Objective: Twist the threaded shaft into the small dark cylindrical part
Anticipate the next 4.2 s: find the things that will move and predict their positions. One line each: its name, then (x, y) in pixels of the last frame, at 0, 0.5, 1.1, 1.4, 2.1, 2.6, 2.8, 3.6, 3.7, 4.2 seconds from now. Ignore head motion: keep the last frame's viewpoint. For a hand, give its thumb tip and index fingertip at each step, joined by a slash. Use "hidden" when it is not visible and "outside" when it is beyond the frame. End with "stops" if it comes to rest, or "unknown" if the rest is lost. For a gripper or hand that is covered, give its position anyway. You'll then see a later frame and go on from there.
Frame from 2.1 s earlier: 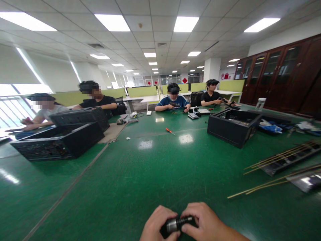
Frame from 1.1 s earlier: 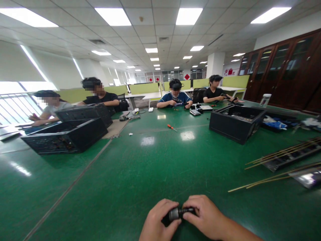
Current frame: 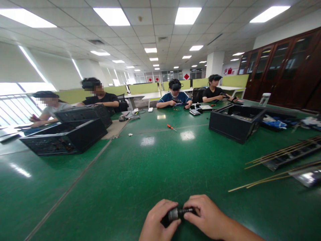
right hand: (185, 216)/(185, 217) (186, 216)/(185, 217) (187, 216)/(186, 216) (187, 215)/(186, 215) (189, 214)/(188, 215) (189, 213)/(188, 212) (190, 212)/(189, 213) (193, 211)/(191, 211) stops

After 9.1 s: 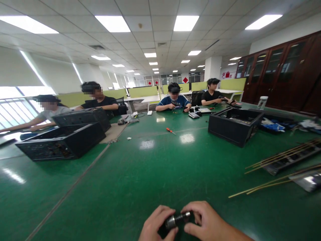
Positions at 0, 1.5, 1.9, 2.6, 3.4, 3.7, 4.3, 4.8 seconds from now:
dark cylindrical part with silver band: (169, 223) (174, 229) (173, 229) (173, 227) (172, 228) (172, 228) stops
black threaded shaft: (183, 216) (188, 222) (188, 222) (187, 222) (187, 222) (186, 222) stops
right hand: (188, 233)/(182, 219) (186, 230)/(184, 228) (187, 230)/(184, 228) (187, 229)/(185, 227) stops

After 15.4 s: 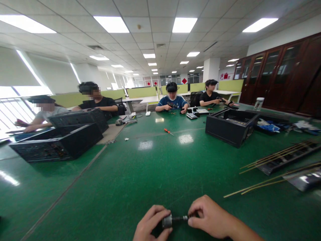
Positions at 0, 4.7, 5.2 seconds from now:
right hand: (190, 224)/(188, 222) (183, 236)/(175, 208) (187, 231)/(177, 206)

